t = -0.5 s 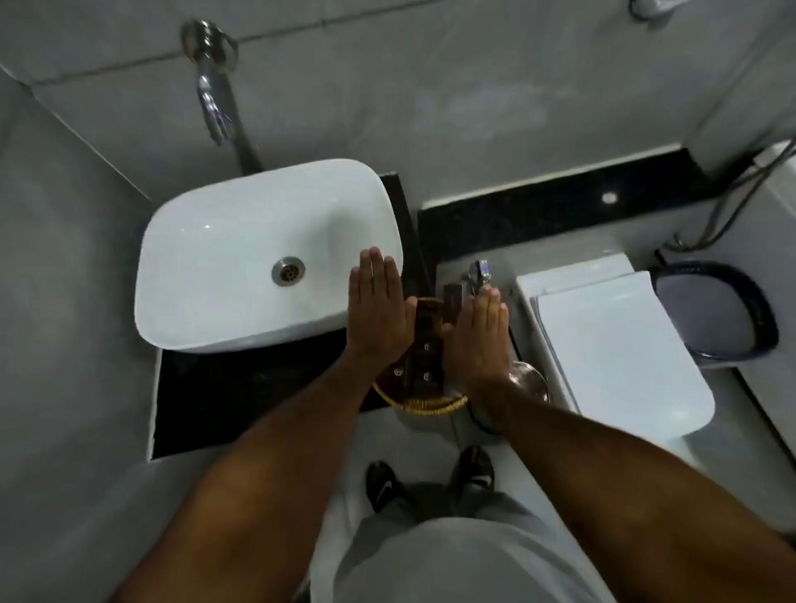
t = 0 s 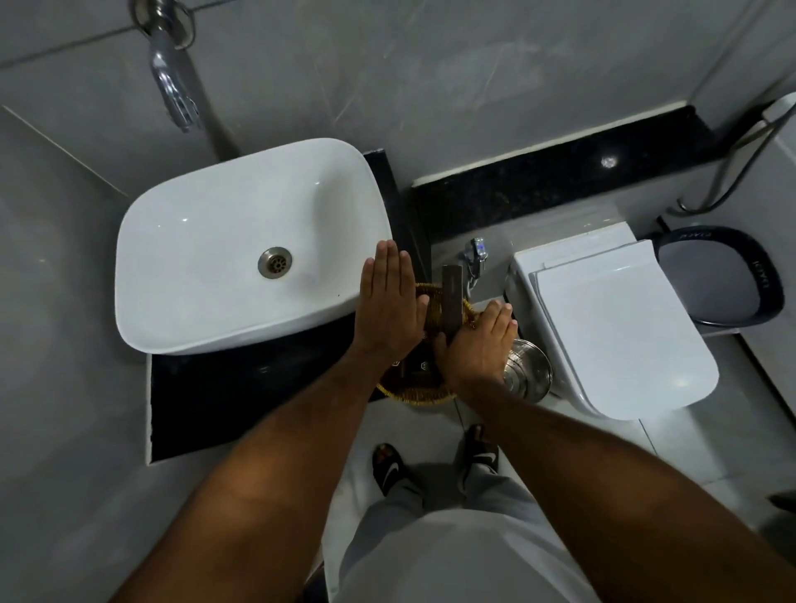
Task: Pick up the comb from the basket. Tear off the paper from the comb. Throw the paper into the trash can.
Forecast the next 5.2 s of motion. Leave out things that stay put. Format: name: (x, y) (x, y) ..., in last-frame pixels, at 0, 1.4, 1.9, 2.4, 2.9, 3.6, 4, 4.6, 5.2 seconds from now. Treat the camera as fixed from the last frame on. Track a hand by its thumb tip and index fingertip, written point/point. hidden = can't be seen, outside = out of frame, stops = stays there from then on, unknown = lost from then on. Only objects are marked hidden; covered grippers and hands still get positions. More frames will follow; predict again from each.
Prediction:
long dark brown paper box: (451, 305) hidden outside outside outside outside outside (568, 160) (551, 393)
white toothbrush: hidden hidden hidden outside outside outside (158, 32) (504, 152) (517, 351)
small toothpaste tube: hidden hidden hidden hidden hidden outside (177, 38) (528, 166) (526, 363)
right hand: (440, 333)/(461, 349) outside unknown

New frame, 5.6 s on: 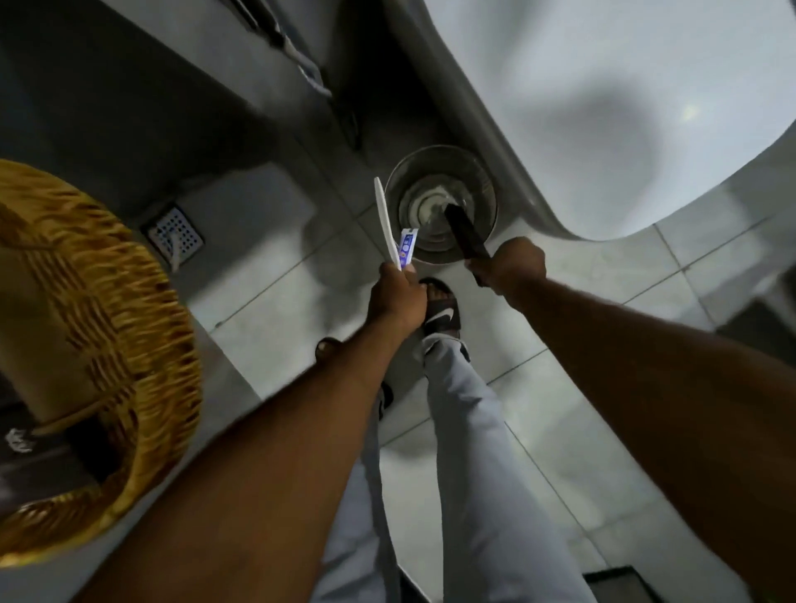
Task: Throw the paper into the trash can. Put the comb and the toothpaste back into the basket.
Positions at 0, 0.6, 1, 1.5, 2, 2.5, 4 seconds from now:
long dark brown paper box: (466, 237) (419, 268) (372, 299) stops
white toothbrush: (388, 233) (431, 55) hidden hidden (52, 289) outside (1, 367)
small toothpaste tube: (407, 250) (473, 125) hidden hidden outside outside outside
left hand: (407, 265)/(399, 275) (460, 169)/(442, 195) unknown
right hand: (466, 264)/(490, 267) (631, 59)/(620, 4) unknown

